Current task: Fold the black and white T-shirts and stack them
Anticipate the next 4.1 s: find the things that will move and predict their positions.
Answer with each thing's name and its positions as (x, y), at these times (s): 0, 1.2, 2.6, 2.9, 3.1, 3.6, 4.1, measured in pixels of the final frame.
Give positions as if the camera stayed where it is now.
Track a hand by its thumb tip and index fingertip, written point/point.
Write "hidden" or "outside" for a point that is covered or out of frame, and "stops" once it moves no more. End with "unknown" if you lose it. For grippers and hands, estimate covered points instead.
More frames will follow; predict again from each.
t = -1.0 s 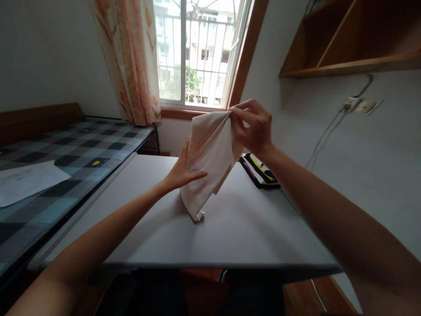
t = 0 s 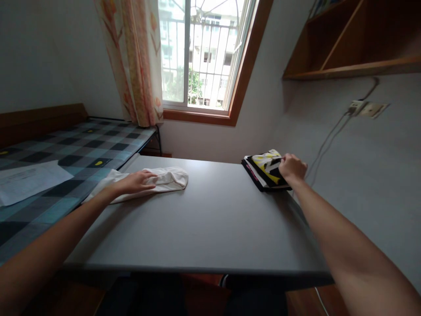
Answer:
black T-shirt with yellow and white print: (270, 165) (153, 181) hidden hidden hidden hidden hidden
plain black T-shirt: hidden hidden (185, 170) (148, 174) (139, 183) (145, 186) (145, 186)

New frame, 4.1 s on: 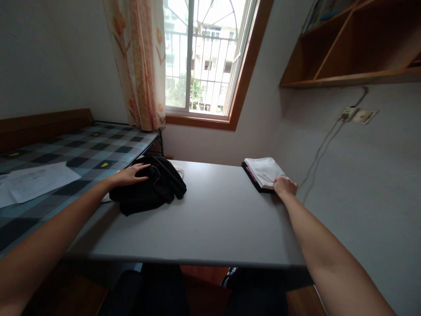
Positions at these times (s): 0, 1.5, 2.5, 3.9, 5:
bright white T-shirt: (265, 171) (156, 174) (154, 168) (154, 168) hidden
black T-shirt with pink lettering: (258, 186) (264, 177) (226, 155) (200, 101) (145, 176)
left hand: (149, 179)/(151, 166) (164, 185)/(165, 167) (214, 162)/(209, 139) (181, 105)/(176, 96) (206, 198)/(207, 191)
right hand: (277, 182)/(274, 184) (260, 179)/(262, 175) (248, 99)/(247, 108) (251, 118)/(252, 120) (229, 184)/(231, 191)

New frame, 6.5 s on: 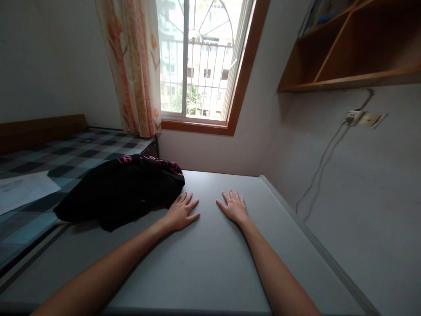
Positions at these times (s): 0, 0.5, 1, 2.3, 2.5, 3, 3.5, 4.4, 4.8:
black T-shirt with pink lettering: (125, 190) (125, 190) (125, 190) (125, 190) (125, 190) (125, 190) (125, 190) (140, 181) (207, 202)

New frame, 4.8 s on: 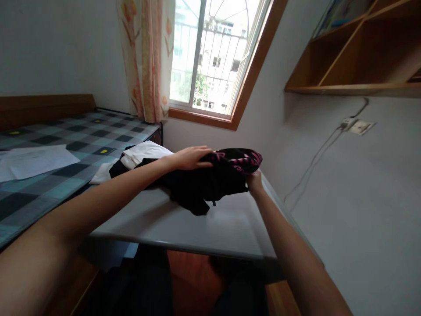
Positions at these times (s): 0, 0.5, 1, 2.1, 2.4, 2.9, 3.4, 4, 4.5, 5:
black T-shirt with pink lettering: (210, 176) (231, 202) (226, 201) (226, 201) (229, 201) (225, 199) (215, 217) (211, 213) (217, 222) (220, 228)
left hand: (213, 166)/(215, 158) (199, 182)/(198, 176) (194, 187)/(197, 178) (191, 192)/(189, 178) (187, 185)/(184, 184) (203, 180)/(202, 175) (213, 188)/(211, 176) (167, 206)/(173, 206) (212, 196)/(215, 185) (215, 188)/(216, 180)
right hand: (241, 166)/(241, 161) (285, 212)/(288, 217) (242, 182)/(241, 179) (254, 206)/(251, 201) (264, 194)/(265, 191) (245, 219)/(244, 221) (236, 197)/(235, 181) (283, 185)/(279, 183) (249, 199)/(254, 193) (233, 196)/(230, 186)

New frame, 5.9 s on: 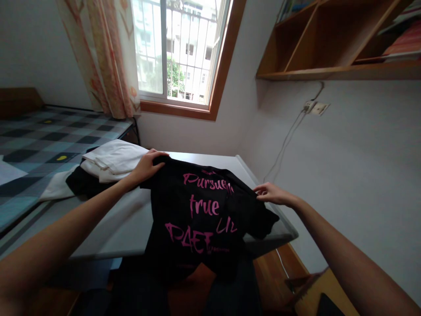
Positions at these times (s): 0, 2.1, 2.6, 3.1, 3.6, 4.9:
black T-shirt with pink lettering: (203, 215) (206, 204) (202, 210) (204, 206) stops
left hand: (164, 163)/(169, 156) (168, 141)/(167, 127) (186, 180)/(186, 172) (189, 179)/(186, 169) unknown

